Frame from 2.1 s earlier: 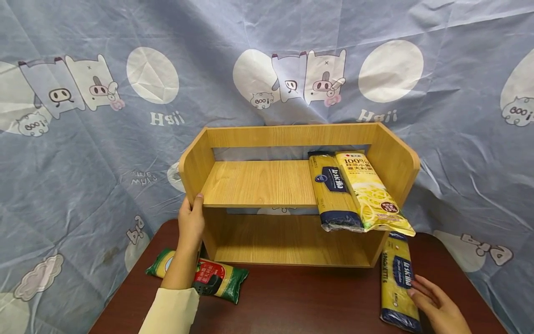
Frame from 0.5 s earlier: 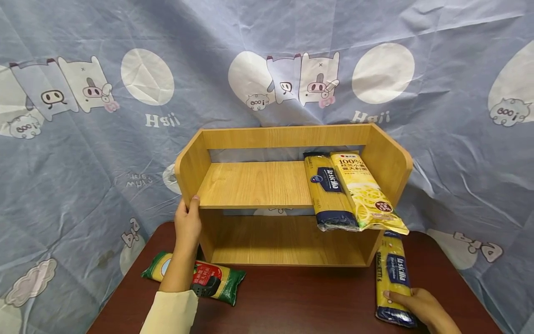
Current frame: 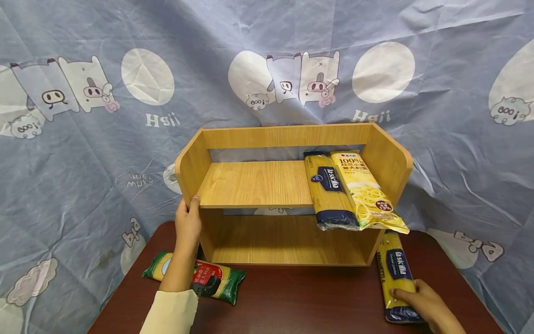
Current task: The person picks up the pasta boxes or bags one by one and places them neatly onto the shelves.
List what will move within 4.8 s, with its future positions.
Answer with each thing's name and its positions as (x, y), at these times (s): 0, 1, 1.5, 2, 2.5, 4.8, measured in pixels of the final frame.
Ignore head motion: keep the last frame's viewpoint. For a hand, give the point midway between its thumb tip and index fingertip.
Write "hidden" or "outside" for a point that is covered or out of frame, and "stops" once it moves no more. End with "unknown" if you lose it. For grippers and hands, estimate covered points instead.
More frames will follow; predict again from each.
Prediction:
blue and yellow spaghetti pack: (395, 273) (392, 265) (393, 264) (397, 258) (399, 253) (420, 229)
right hand: (404, 291) (399, 278) (401, 276) (402, 271) (405, 267) (426, 253)

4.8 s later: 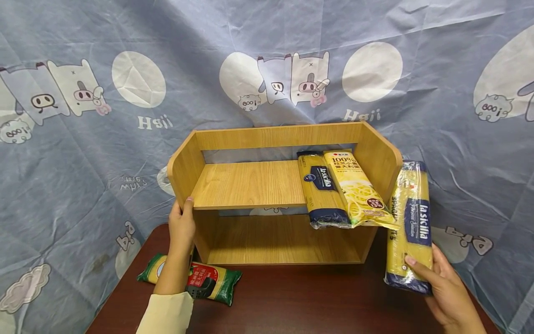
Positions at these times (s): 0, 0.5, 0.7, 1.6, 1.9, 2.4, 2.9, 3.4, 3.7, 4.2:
blue and yellow spaghetti pack: (411, 225) (416, 221) (421, 218) (419, 217) (413, 217) (399, 218) (377, 216) (353, 214) (338, 215) (317, 217)
right hand: (417, 249) (422, 247) (426, 246) (424, 249) (417, 249) (403, 248) (384, 246) (360, 243) (346, 243) (327, 244)

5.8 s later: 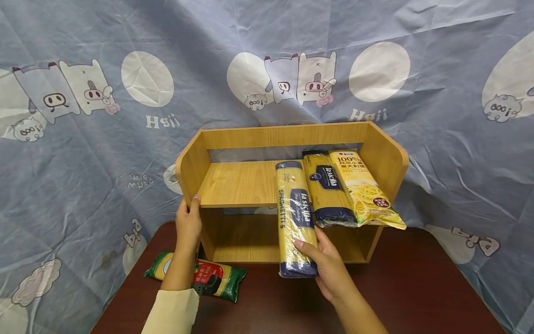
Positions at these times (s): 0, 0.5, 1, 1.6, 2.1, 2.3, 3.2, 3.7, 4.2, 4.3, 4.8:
blue and yellow spaghetti pack: (295, 215) (295, 209) (295, 201) (295, 202) (295, 198) (296, 193) (295, 186) stops
left hand: (203, 193) (203, 193) (203, 193) (202, 193) (202, 193) (202, 193) (203, 193) (202, 192) (198, 203) (196, 209) (192, 225)
right hand: (304, 232) (307, 226) (308, 219) (304, 230) (302, 225) (303, 220) (306, 206) (302, 219) (312, 237) (313, 240) (348, 231)

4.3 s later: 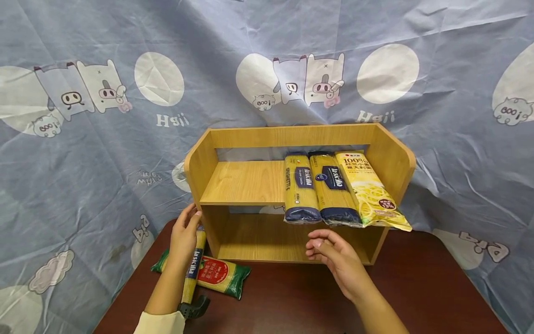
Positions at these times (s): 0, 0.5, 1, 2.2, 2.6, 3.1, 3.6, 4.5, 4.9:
left hand: (203, 206) (199, 221) (188, 231) (175, 274) (179, 279) (184, 280) (190, 284) (194, 284) (195, 283)
right hand: (318, 240) (352, 231) (411, 188) (405, 153) (409, 154) stops

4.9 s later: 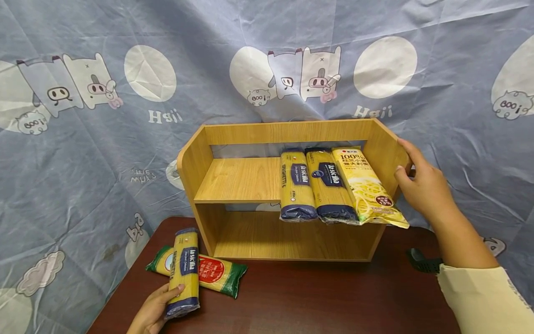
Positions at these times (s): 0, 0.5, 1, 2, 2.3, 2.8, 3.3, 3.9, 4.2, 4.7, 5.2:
blue and yellow spaghetti pack: (184, 270) (183, 269) (182, 263) (179, 254) (177, 253) (176, 253) (186, 251) (202, 248) (209, 246) (212, 245) (214, 240)
left hand: (191, 283) (189, 282) (188, 278) (186, 274) (185, 275) (186, 277) (194, 276) (206, 272) (211, 270) (215, 268) (217, 263)

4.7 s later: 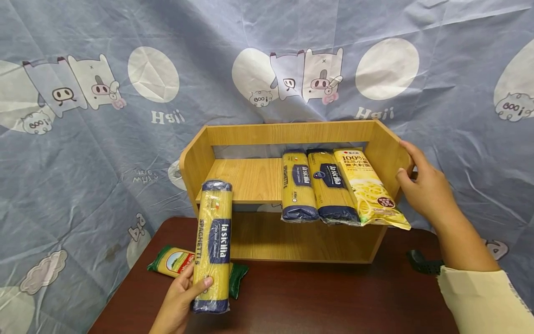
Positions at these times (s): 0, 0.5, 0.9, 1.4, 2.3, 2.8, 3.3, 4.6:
blue and yellow spaghetti pack: (214, 245) (216, 240) (218, 235) (222, 229) (228, 215) (232, 207) (235, 201) (238, 199)
left hand: (216, 268) (218, 263) (219, 257) (222, 250) (223, 233) (226, 222) (228, 215) (228, 225)

